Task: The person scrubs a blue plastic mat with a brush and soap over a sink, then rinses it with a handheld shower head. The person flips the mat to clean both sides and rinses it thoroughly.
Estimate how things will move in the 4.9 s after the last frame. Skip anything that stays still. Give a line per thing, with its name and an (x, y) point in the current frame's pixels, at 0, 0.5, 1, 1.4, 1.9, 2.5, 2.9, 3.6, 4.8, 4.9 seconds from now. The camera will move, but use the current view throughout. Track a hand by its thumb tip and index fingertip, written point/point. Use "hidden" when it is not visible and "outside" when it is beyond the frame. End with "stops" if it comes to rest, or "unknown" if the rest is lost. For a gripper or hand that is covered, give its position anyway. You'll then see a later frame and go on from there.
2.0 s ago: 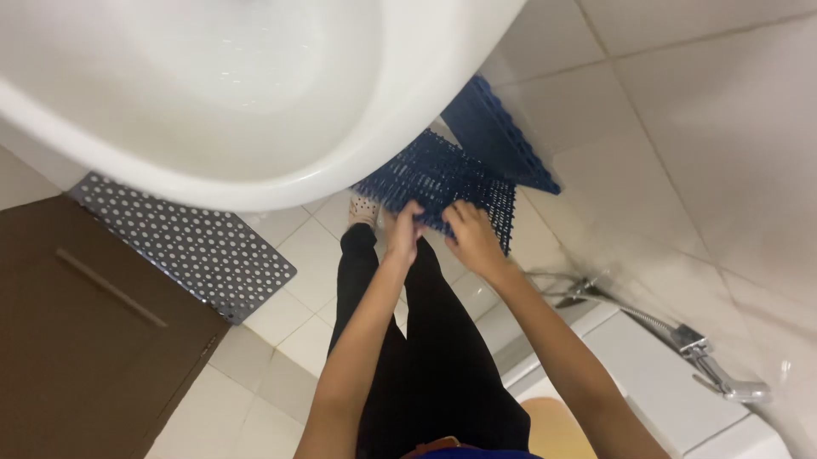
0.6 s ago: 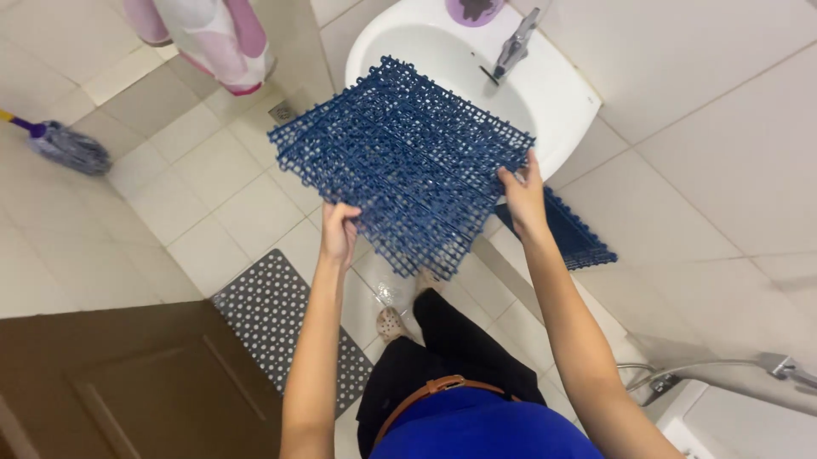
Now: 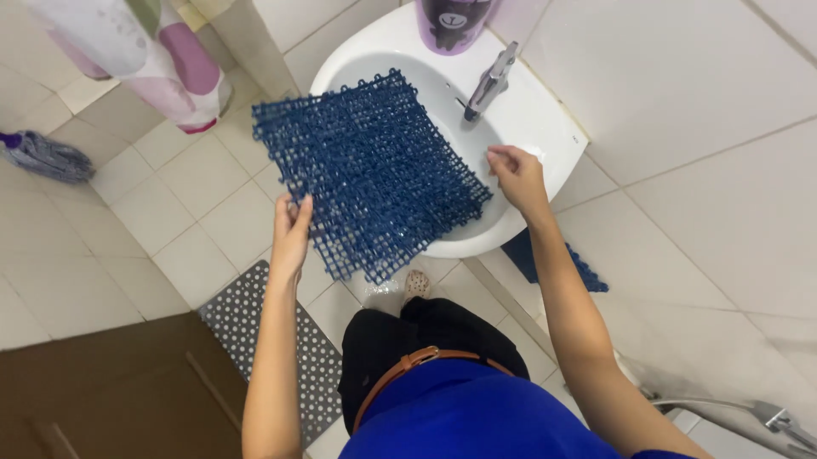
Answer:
blue plastic grid mat: (364, 172) (382, 170) (408, 171) stops
blue plastic grid mat: (380, 179) (398, 170) (419, 192) stops
purple cloth: hidden outside outside outside (583, 120) (544, 111) stops
white soap bar: hidden hidden hidden (482, 6) (482, 6) hidden hidden hidden outside (510, 53)
left hand: (306, 201)/(304, 200) (326, 204)/(317, 196) (328, 139)/(281, 82) (427, 35)/outside (480, 13)/outside (478, 6)/outside (477, 18)/outside (479, 30)/outside (466, 10)/outside (445, 8)/outside
right hand: (489, 155)/(488, 151) (505, 94)/(507, 87) (477, 4)/outside outside (577, 140)/(593, 134) (491, 7)/outside (486, 17)/(494, 13) (486, 37)/(493, 27) outside (523, 57)/(539, 76)

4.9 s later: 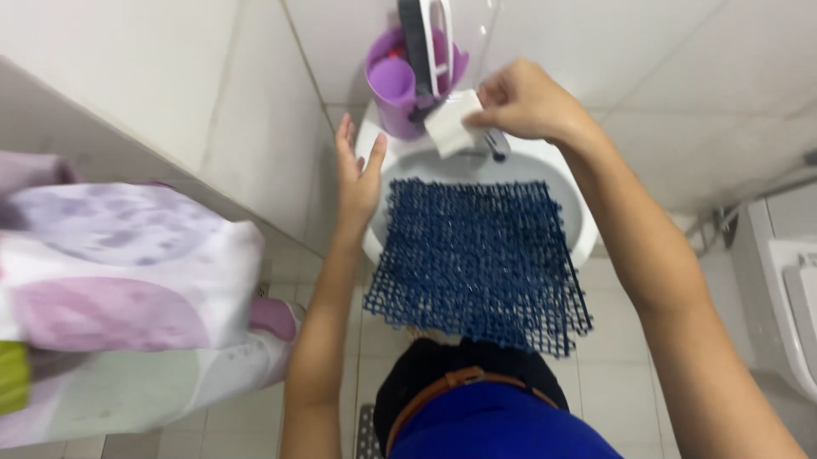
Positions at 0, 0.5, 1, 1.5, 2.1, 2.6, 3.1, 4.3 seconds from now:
blue plastic grid mat: (472, 261) (472, 261) (492, 268) (465, 286) (454, 287) (461, 284) (456, 291) (452, 284)
white soap bar: (453, 124) (480, 250) (457, 249) (457, 249) (457, 249) (450, 265) (448, 244) (453, 209)
left hand: (380, 139)/(346, 116) (415, 282)/(383, 257) (396, 273)/(399, 268) (396, 292)/(373, 278) (393, 288)/(376, 279) stops
right hand: (472, 121)/(497, 124) (492, 243)/(496, 229) (469, 124)/(485, 114) (488, 127)/(493, 120) (471, 178)/(456, 194) (453, 294)/(426, 262) (448, 265)/(431, 232) (458, 215)/(427, 194)

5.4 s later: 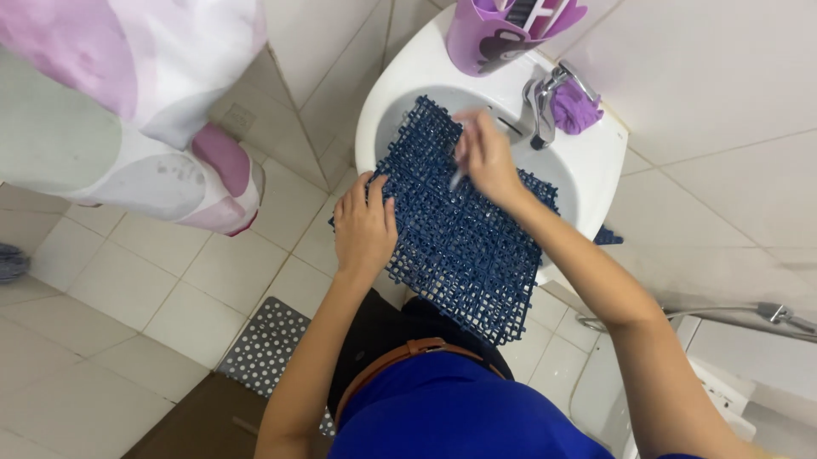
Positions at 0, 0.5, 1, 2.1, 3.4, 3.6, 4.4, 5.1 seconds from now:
blue plastic grid mat: (449, 219) (460, 222) (462, 225) (484, 234) (729, 212) (535, 139) (441, 246) (437, 236)
left hand: (392, 201)/(381, 176) (390, 195)/(379, 170) (405, 204)/(390, 179) (468, 288)/(481, 253) (554, 320)/(559, 307) (481, 300)/(472, 285) (406, 293)/(388, 297) (399, 289)/(388, 295)
right hand: (467, 125)/(455, 120) (478, 230)/(487, 190) (443, 263)/(449, 214) (598, 219)/(584, 229) (629, 119)/(597, 131) (620, 82)/(604, 118) (434, 326)/(406, 274) (468, 231)/(469, 188)

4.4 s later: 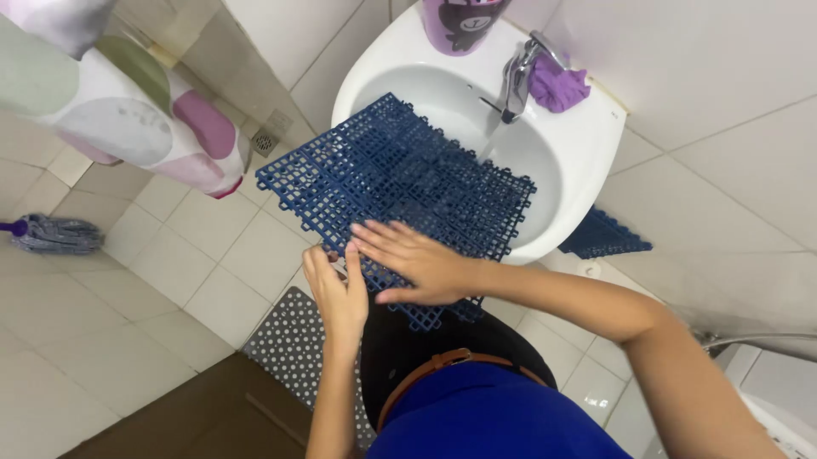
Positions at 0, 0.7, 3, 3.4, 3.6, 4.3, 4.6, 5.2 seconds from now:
blue plastic grid mat: (389, 204) (394, 200) (411, 220) (408, 210) (406, 210) (405, 208) (405, 216) (381, 217)
white scrub brush with dark bristles: hidden hidden hidden (606, 35) (581, 109) (434, 240) (467, 224) (463, 244)
left hand: (351, 246)/(337, 252) (352, 248)/(346, 257) (389, 257)/(358, 244) (387, 249)/(362, 242) (386, 249)/(363, 239) (381, 250)/(356, 237) (375, 253)/(349, 236) (345, 240)/(319, 232)
right hand: (380, 281)/(357, 232) (429, 198)/(434, 159) unknown

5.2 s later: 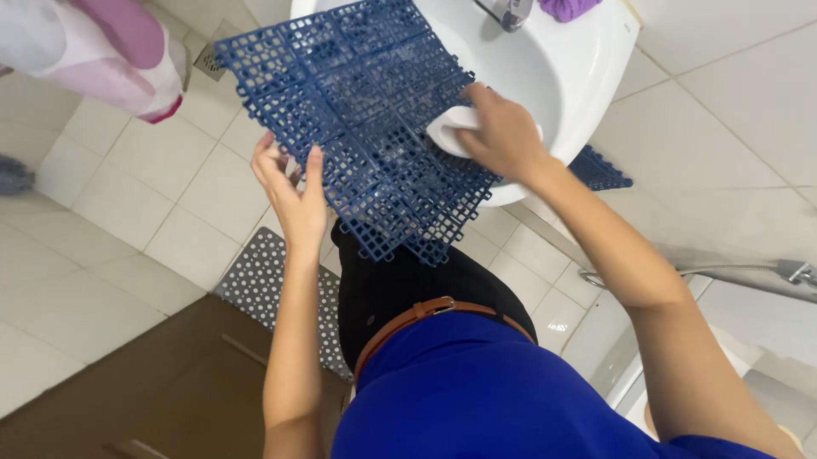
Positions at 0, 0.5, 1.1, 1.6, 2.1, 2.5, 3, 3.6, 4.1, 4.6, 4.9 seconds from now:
blue plastic grid mat: (355, 121) (357, 128) (365, 125) (370, 127) (377, 130) (384, 132) (379, 139) (377, 135) (372, 131) (399, 122) (403, 128)
white scrub brush with dark bristles: (470, 131) (404, 206) (403, 170) (384, 154) (385, 174) (374, 182) (364, 96) (454, 109) (471, 106) (477, 100) (479, 99)
left hand: (314, 150)/(282, 140) (346, 190)/(297, 167) (351, 192)/(299, 160) (354, 192)/(303, 163) (320, 187)/(305, 159) (321, 188)/(311, 161) (326, 188)/(315, 161) (330, 187)/(317, 162) (338, 190)/(314, 168) (344, 106)/(278, 76) (348, 111)/(274, 74)
right hand: (456, 129)/(471, 102) (414, 213)/(402, 189) (394, 171)/(399, 139) (380, 139)/(389, 112) (376, 176)/(376, 142) (372, 182)/(365, 147) (345, 98)/(349, 78) (446, 88)/(456, 77) (466, 72)/(473, 77) (473, 69)/(477, 56) (476, 69)/(477, 55)

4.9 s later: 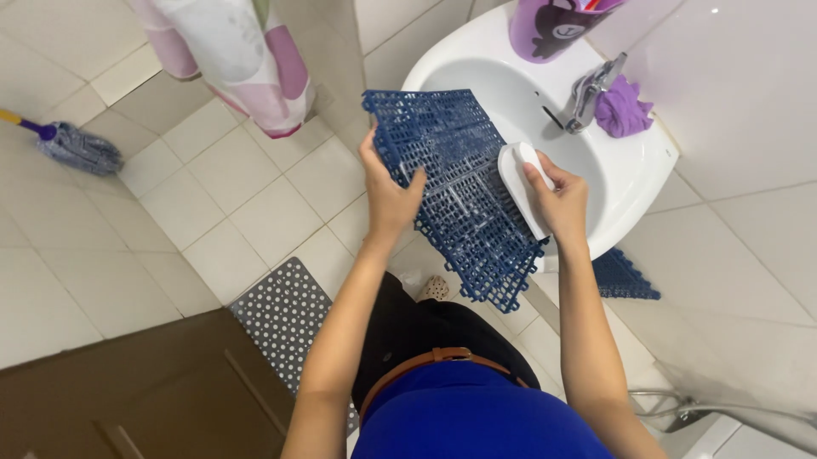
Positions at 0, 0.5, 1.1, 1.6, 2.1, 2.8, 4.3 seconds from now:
blue plastic grid mat: (457, 191) (464, 198) (456, 189) (450, 178) (442, 178) (442, 178) (435, 155)
white scrub brush with dark bristles: (525, 190) (527, 197) (468, 177) (431, 124) (468, 136) (503, 182) (569, 260)
left hand: (417, 166)/(374, 124) (408, 138)/(379, 112) (386, 119)/(409, 121) (353, 128)/(391, 131) (349, 121)/(383, 117) (345, 118)/(378, 115) (320, 78)/(361, 81)
right hand: (528, 166)/(532, 157) (527, 173)/(534, 166) (472, 164)/(479, 150) (437, 106)/(443, 105) (468, 112)/(478, 111) (512, 154)/(515, 159) (582, 246)/(598, 238)

